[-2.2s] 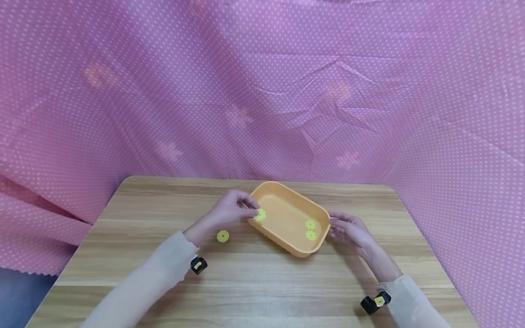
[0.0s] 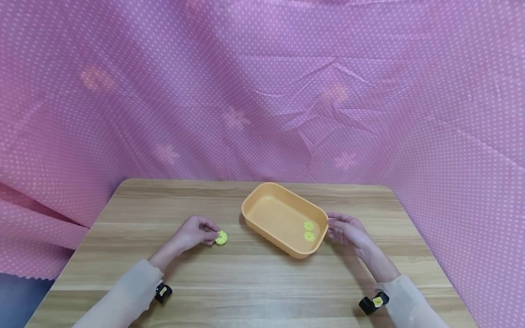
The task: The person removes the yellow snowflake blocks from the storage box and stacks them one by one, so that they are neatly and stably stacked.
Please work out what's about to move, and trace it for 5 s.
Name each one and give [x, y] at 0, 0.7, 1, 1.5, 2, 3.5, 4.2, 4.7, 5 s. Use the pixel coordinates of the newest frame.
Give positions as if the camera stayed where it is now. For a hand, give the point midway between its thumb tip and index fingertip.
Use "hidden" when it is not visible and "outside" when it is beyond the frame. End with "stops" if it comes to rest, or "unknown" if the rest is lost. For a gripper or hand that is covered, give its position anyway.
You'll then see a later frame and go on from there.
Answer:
left hand: [216, 234] [216, 234] [216, 232] [224, 223] [248, 216] [299, 215] [301, 220] [303, 221] [304, 223]

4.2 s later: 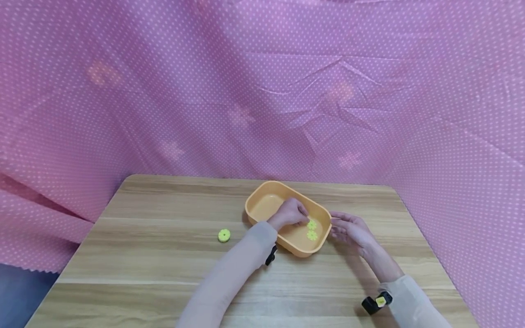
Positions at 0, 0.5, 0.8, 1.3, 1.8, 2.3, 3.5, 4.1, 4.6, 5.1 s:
yellow snowflake block: [312, 225] [312, 224] [312, 223] [312, 224] [310, 224] [309, 225] [292, 215] [271, 214] [253, 215] [232, 221]
left hand: [304, 218] [307, 220] [308, 222] [307, 224] [305, 222] [304, 222] [286, 212] [266, 211] [246, 213] [226, 218]

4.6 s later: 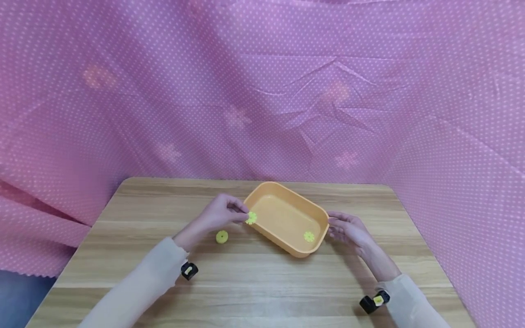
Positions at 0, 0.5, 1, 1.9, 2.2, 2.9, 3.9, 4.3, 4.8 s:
yellow snowflake block: [251, 218] [231, 225] [223, 231] stops
left hand: [244, 216] [224, 222] [217, 229] [217, 231] [217, 232] [226, 217] [285, 217] [295, 218] [302, 224]

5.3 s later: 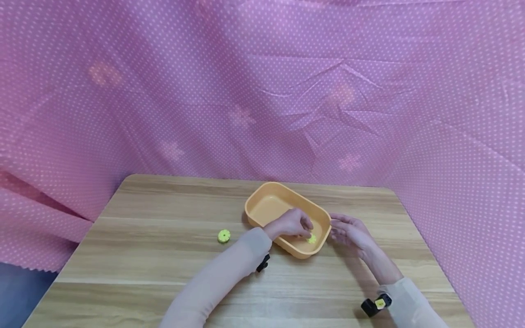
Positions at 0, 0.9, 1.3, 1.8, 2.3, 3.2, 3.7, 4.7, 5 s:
yellow snowflake block: [312, 238] [311, 239] [310, 239] [309, 237] [304, 233] [294, 225] [288, 223] [254, 222] [241, 225]
left hand: [307, 233] [307, 240] [306, 238] [304, 236] [301, 230] [290, 222] [283, 219] [248, 219] [236, 221]

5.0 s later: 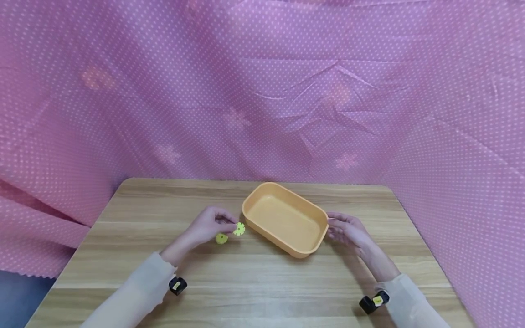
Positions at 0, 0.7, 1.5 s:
yellow snowflake block: [239, 229] [222, 230] [223, 233]
left hand: [234, 225] [217, 227] [217, 231]

